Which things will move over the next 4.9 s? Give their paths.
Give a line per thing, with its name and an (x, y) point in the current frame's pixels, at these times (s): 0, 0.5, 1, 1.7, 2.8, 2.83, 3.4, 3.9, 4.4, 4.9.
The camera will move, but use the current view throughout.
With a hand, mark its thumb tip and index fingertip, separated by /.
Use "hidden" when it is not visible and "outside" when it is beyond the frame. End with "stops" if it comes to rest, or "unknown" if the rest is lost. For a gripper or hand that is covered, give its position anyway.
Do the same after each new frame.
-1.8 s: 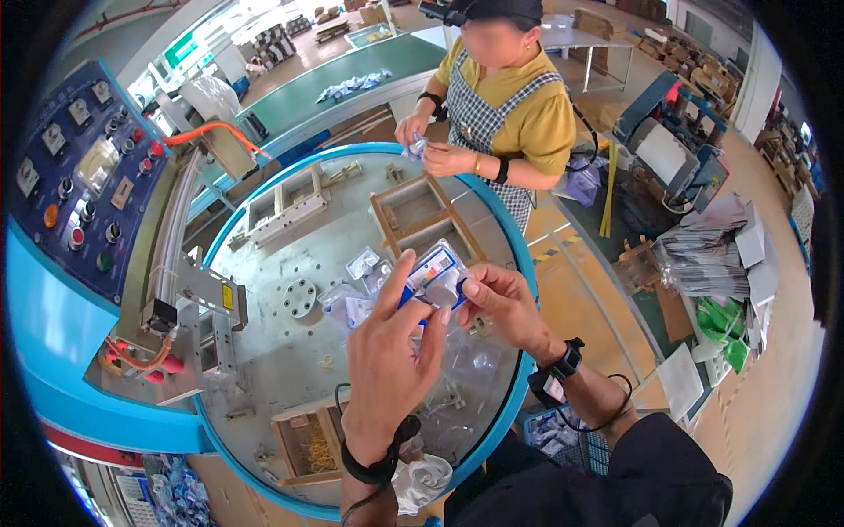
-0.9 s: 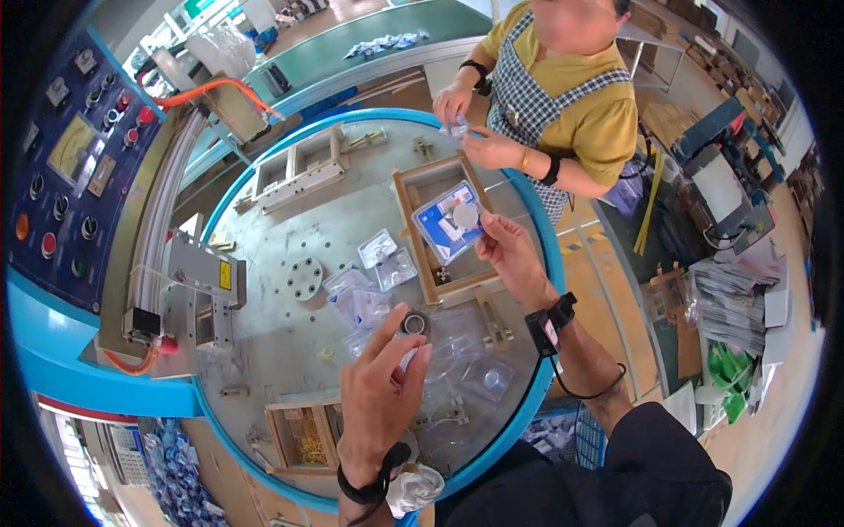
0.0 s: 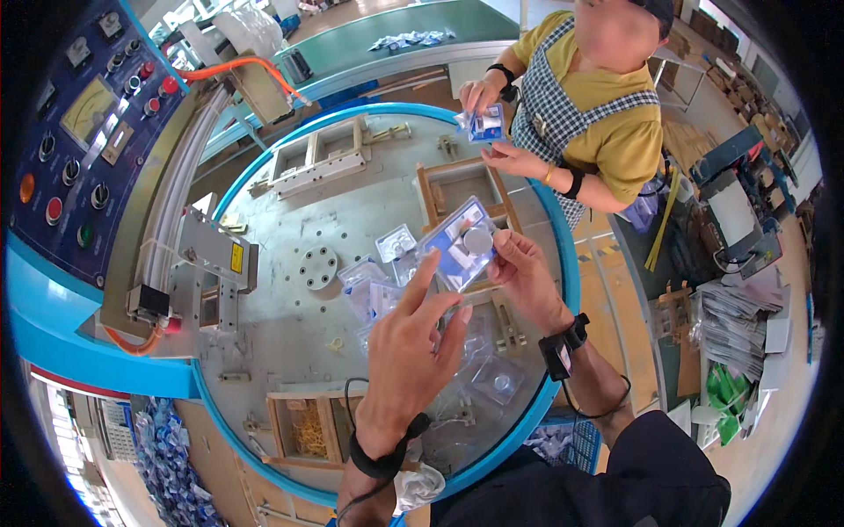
blue-carded light bulb blister pack: (460, 244) (469, 227) (466, 228) (460, 329) (408, 353) stops
left hand: (463, 315)/(456, 303) (445, 339)/(435, 326) (440, 358)/(436, 341) (434, 457)/(427, 436) (426, 513)/(424, 492) (419, 519)/(417, 499) outside outside outside (288, 506)/(288, 492)
right hand: (503, 236)/(492, 246) (510, 221)/(493, 227) (508, 219)/(496, 231) (468, 318)/(474, 322) (448, 496)/(436, 482) (443, 499)/(432, 485) outside outside outside (350, 522)/(365, 518)

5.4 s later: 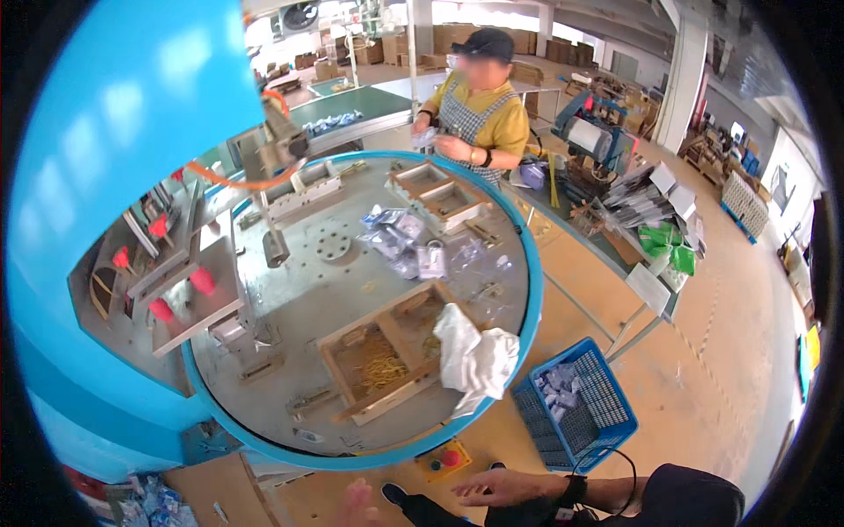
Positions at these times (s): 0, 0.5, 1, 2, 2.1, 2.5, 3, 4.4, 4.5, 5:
blue-carded light bulb blister pack: hidden (437, 139) (437, 139) (437, 139) (437, 139) (437, 139) (500, 214) (535, 284) (534, 283) (536, 294)
left hand: (367, 513)/(360, 492) outside (495, 486)/(483, 451) (535, 348)/(516, 345) (539, 348)/(519, 345) (515, 382)/(502, 365) (516, 315)/(498, 307) (515, 303)/(512, 307) (512, 306)/(508, 308) (502, 327)/(495, 317)
right hand: (465, 505)/(451, 491) (564, 405)/(541, 394) (523, 401)/(506, 384) (472, 317)/(470, 311) (479, 315)/(475, 312) (503, 286)/(498, 296) (506, 229)/(498, 237) (596, 254)/(577, 276) (597, 254)/(579, 278) (603, 283)/(578, 278)

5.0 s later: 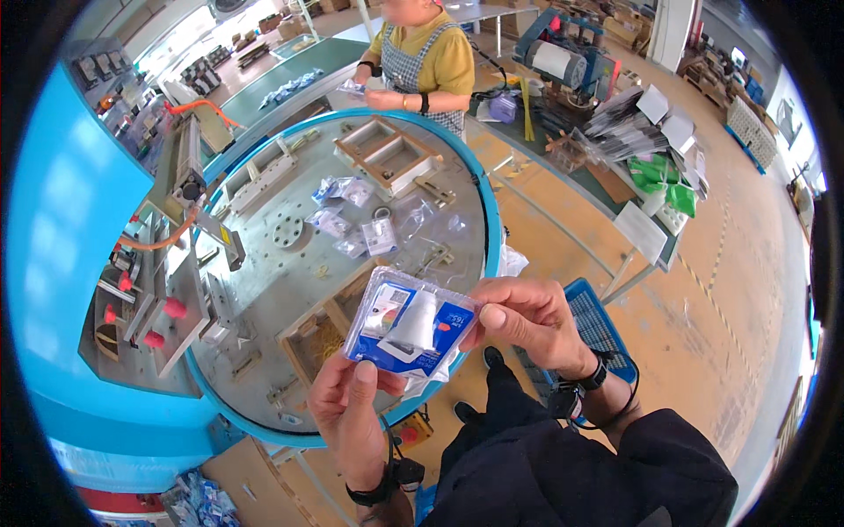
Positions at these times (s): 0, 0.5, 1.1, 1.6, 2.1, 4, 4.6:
blue-carded light bulb blister pack: (410, 324) (405, 313) (415, 334) (434, 323) (445, 231) (365, 158) (362, 168)
left hand: (366, 365)/(370, 347) (373, 367)/(372, 320) (431, 387)/(389, 328) (381, 370)/(382, 313) (400, 270)/(428, 256) (361, 186)/(358, 181) (444, 177)/(447, 177)
right hand: (489, 319)/(458, 308) (472, 363)/(450, 346) (468, 388)/(457, 377) (492, 351)/(472, 343) (469, 244)/(445, 210) (490, 212)/(483, 221) (474, 221)/(468, 233)

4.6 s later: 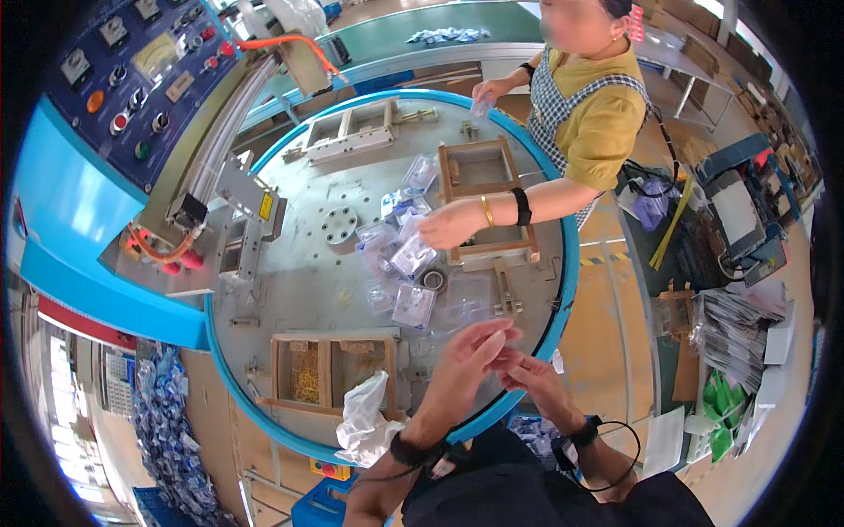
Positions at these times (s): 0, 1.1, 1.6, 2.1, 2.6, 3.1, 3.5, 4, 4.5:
left hand: (496, 337)/(507, 326) (281, 518)/(290, 509) (261, 511)/(273, 502) (274, 513)/(286, 512) (264, 515)/(273, 507) (302, 522)/(296, 513) (283, 525)/(277, 510) unknown
right hand: (511, 366)/(500, 366) (365, 490)/(365, 482) (344, 492)/(345, 481) (382, 512)/(380, 501) (476, 491)/(477, 487) (463, 468)/(463, 462) outside/(314, 513) unknown

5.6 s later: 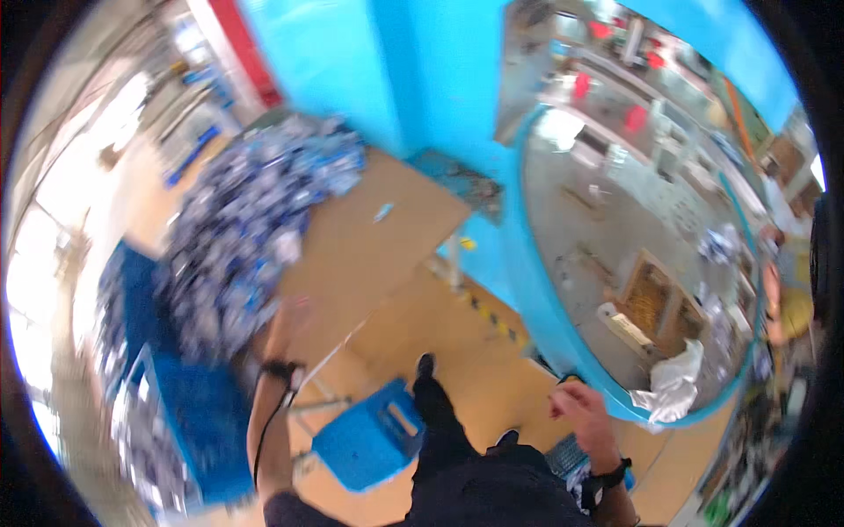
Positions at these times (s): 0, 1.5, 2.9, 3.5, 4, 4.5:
left hand: (305, 303)/(310, 300) (424, 364)/(436, 353) (556, 143)/(555, 147) (553, 145)/(552, 149) (550, 146)/(550, 150) (547, 147)/(551, 151)
right hand: (557, 394)/(549, 396) (460, 382)/(451, 383) (469, 300)/(458, 304) (468, 292)/(457, 297) (470, 294)/(460, 297) (478, 303)/(466, 306)

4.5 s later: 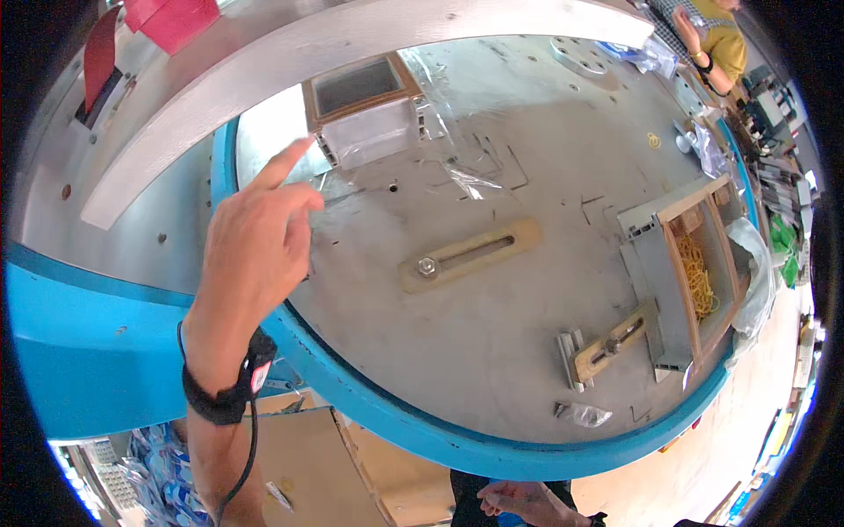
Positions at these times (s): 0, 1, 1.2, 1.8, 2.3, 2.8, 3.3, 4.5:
left hand: (292, 219)/(304, 214) (431, 523)/(445, 510) outside/(465, 507) (479, 525)/(481, 499) (478, 522)/(481, 493) (478, 524)/(481, 495) outside/(486, 505) (549, 513)/(550, 495)
right hand: (496, 497)/(482, 496) (468, 501)/(456, 499) (467, 506)/(455, 502) (476, 505)/(466, 497) (474, 505)/(464, 494) (475, 505)/(464, 496) (480, 509)/(469, 500) (540, 497)/(530, 489)

